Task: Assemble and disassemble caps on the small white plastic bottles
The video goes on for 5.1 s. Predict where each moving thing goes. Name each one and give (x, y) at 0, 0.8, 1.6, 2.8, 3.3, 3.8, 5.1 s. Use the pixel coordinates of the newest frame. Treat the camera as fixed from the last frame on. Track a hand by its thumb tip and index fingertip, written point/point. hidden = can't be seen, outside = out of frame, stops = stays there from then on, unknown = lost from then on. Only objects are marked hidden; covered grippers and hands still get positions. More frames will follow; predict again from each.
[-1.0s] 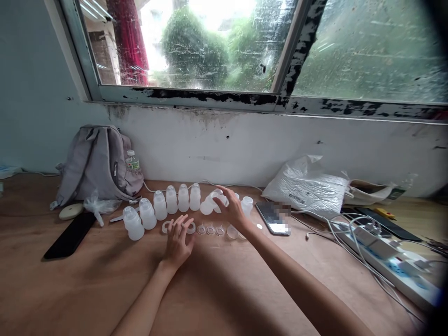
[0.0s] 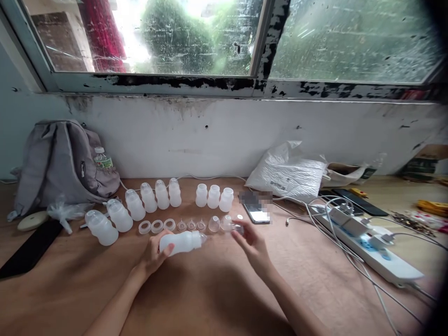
white plastic bottle body: (176, 244) (174, 239) (205, 264) (192, 254) (194, 252) (193, 254) (192, 211)
clear dome cap: (237, 229) (244, 231) (242, 237) stops
white screw ring: (197, 240) (193, 230) (221, 253) (212, 245) (213, 245) (211, 247) (209, 258)
clear silicone nipple: (204, 238) (201, 227) (229, 249) (219, 243) (220, 244) (217, 247) (212, 255)
left hand: (174, 244)/(174, 244) (174, 244)/(170, 233) (203, 278)/(201, 256) (190, 257)/(189, 262) (193, 257)/(197, 240) (197, 264)/(198, 243) (190, 208)/(194, 198)
right hand: (232, 233)/(232, 224) (238, 230)/(247, 217) (219, 244)/(223, 254) (226, 239)/(226, 246) (226, 239)/(225, 245) (221, 245)/(219, 246) (213, 253)/(209, 250)

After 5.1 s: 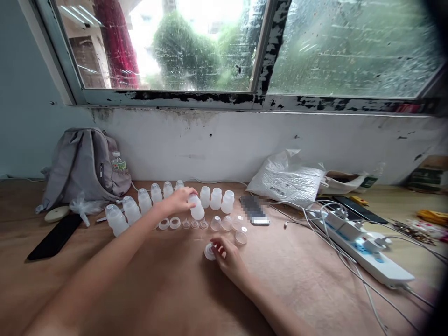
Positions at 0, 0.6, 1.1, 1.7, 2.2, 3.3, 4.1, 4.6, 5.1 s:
white plastic bottle body: (197, 208) (195, 198) (193, 195) stops
white plastic bottle body: (180, 196) (180, 196) (180, 196) (180, 196) (180, 196) (180, 196) (180, 196) (173, 205) (186, 248)
clear dome cap: (180, 184) (180, 184) (180, 184) (180, 184) (180, 184) (180, 184) (179, 184) (193, 200) (210, 241)
white screw ring: (211, 251) (210, 252) (208, 250) (199, 254) (170, 253) (150, 236) stops
white screw ring: (180, 189) (180, 189) (180, 189) (180, 189) (180, 189) (180, 189) (180, 189) (188, 201) (204, 243)
clear silicone nipple: (214, 248) (213, 251) (211, 247) (204, 255) (174, 253) (187, 232) stops
left hand: (195, 205)/(199, 197) (199, 192)/(199, 188) (200, 199)/(205, 193) (197, 263)/(201, 249) (170, 261)/(173, 249) (150, 239)/(147, 229) (164, 231)/(169, 227) (172, 236)/(168, 221) (187, 257)/(188, 238)
right hand: (215, 247)/(211, 244) (214, 251)/(209, 246) (213, 249)/(211, 248) (207, 257)/(204, 255) (181, 254)/(172, 251) (188, 234)/(185, 229) (183, 191)/(180, 179) (186, 206)/(186, 197) (209, 241)/(208, 235)

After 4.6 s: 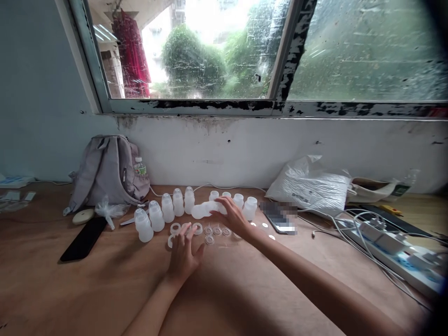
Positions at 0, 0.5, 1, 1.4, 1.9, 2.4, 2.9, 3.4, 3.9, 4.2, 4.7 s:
white plastic bottle body: (200, 211) (214, 255) (214, 260) (212, 268) (205, 263) (206, 256) (224, 270) (215, 262) (216, 264) (221, 263) (205, 237)
clear dome cap: (220, 206) (240, 250) (244, 252) (245, 255) (261, 240) (259, 241) stops
white screw ring: (213, 206) (231, 251) (233, 255) (234, 260) (223, 252) (222, 243) (240, 260) (233, 249) (234, 251) (238, 249) (233, 253)
clear silicone nipple: hidden hidden hidden hidden (230, 246) (229, 238) (247, 254) (240, 247) (241, 247) (244, 247) (237, 250)
left hand: (200, 242)/(196, 227) (217, 265)/(216, 245) (221, 270)/(218, 255) (214, 264)/(219, 277) (207, 255)/(214, 264) (211, 252)/(211, 259) (227, 280)/(226, 260) (220, 261)/(220, 270) (222, 262)/(220, 268) (224, 263)/(223, 267) (207, 246)/(206, 234)
right hand: (213, 212)/(213, 203) (240, 249)/(236, 242) (244, 250)/(239, 244) (247, 263)/(241, 249) (253, 238)/(256, 230) (253, 238)/(255, 232) (237, 251)/(239, 260) (241, 256)/(237, 244) (246, 244)/(244, 246) (249, 243)/(246, 242) (241, 248)/(239, 248)

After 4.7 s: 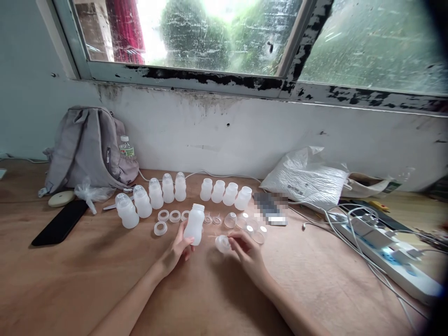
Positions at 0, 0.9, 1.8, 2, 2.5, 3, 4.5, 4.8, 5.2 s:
white plastic bottle body: (194, 226) (195, 193) (195, 187) stops
white screw ring: (223, 244) (209, 253) (209, 253) (209, 254) (201, 248) (200, 248) (176, 227) stops
clear silicone nipple: (227, 242) (210, 250) (210, 250) (210, 249) (205, 247) (205, 246) (210, 229) stops
left hand: (195, 236)/(195, 223) (183, 225)/(179, 210) (181, 229)/(187, 225) (185, 232)/(191, 228) (203, 260)/(207, 240) (203, 253)/(201, 244) (177, 230)/(174, 215) stops
right hand: (231, 240)/(229, 239) (203, 187)/(201, 188) (201, 196)/(199, 196) (205, 238)/(206, 235) (206, 242)/(205, 248) (209, 250)/(203, 244) (216, 231)/(213, 228) (216, 230)/(213, 227) (216, 226)/(212, 223)

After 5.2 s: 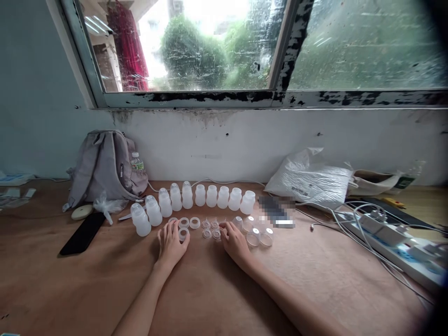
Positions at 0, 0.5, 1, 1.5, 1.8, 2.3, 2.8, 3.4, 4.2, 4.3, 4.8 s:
white plastic bottle body: (187, 199) (187, 199) (189, 208) (209, 252) (196, 243) (199, 242) (207, 247) (217, 262) (210, 264) (209, 262) (211, 265)
clear dome cap: (186, 186) (186, 186) (205, 202) (239, 246) (249, 228) (242, 237) stops
white screw ring: (186, 190) (186, 190) (199, 204) (229, 248) (213, 233) (215, 234) (225, 242) (236, 257) (230, 251) (229, 249) (233, 253)
clear silicone nipple: hidden hidden hidden hidden (220, 229) (222, 230) (232, 241) (243, 253) (238, 246) (237, 244) (240, 248)
left hand: (185, 233)/(181, 221) (188, 234)/(186, 222) (188, 230)/(181, 216) (209, 250)/(209, 250) (191, 233)/(200, 238) (194, 233)/(200, 238) (204, 245)/(205, 241) (219, 272)/(217, 255) (208, 248)/(217, 262) (207, 247)/(216, 261) (210, 250)/(216, 268)
right hand: (222, 231)/(218, 228) (193, 195)/(188, 182) (203, 206)/(203, 197) (242, 245)/(238, 237) (255, 236)/(257, 224) (244, 236)/(241, 226) (234, 247)/(228, 245) (233, 249)/(236, 254) (240, 249)/(236, 236) (243, 242)/(241, 243) (244, 244)/(244, 250)

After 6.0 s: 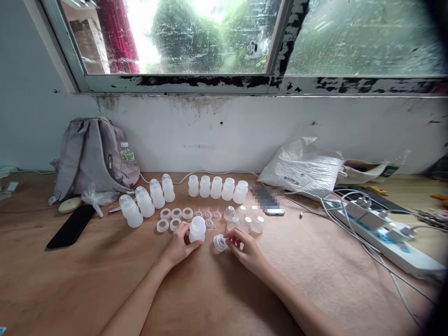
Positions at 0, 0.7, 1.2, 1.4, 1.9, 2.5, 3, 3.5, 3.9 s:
white plastic bottle body: (197, 230) (191, 205) hidden hidden hidden hidden hidden hidden hidden
white screw ring: (220, 243) (220, 248) (220, 248) (220, 248) (220, 245) (213, 245) (207, 246) (207, 247) (191, 229)
clear silicone nipple: (225, 241) (223, 245) (222, 245) (222, 246) (224, 243) (218, 244) (212, 245) (212, 248) (211, 238)
left hand: (201, 240)/(197, 231) (197, 199)/(194, 193) (185, 182)/(184, 178) (186, 182)/(185, 179) (193, 182)/(194, 173) (213, 253)/(218, 236) (207, 252)/(212, 237) (207, 255)/(211, 238) (193, 235)/(195, 222)
right hand: (227, 240)/(226, 241) (226, 243)/(222, 244) (223, 248)/(218, 243) (222, 251)/(217, 242) (222, 246)/(218, 240) (218, 247)/(219, 244) (212, 245)/(214, 243) (215, 250)/(214, 245) (213, 243)/(209, 234)

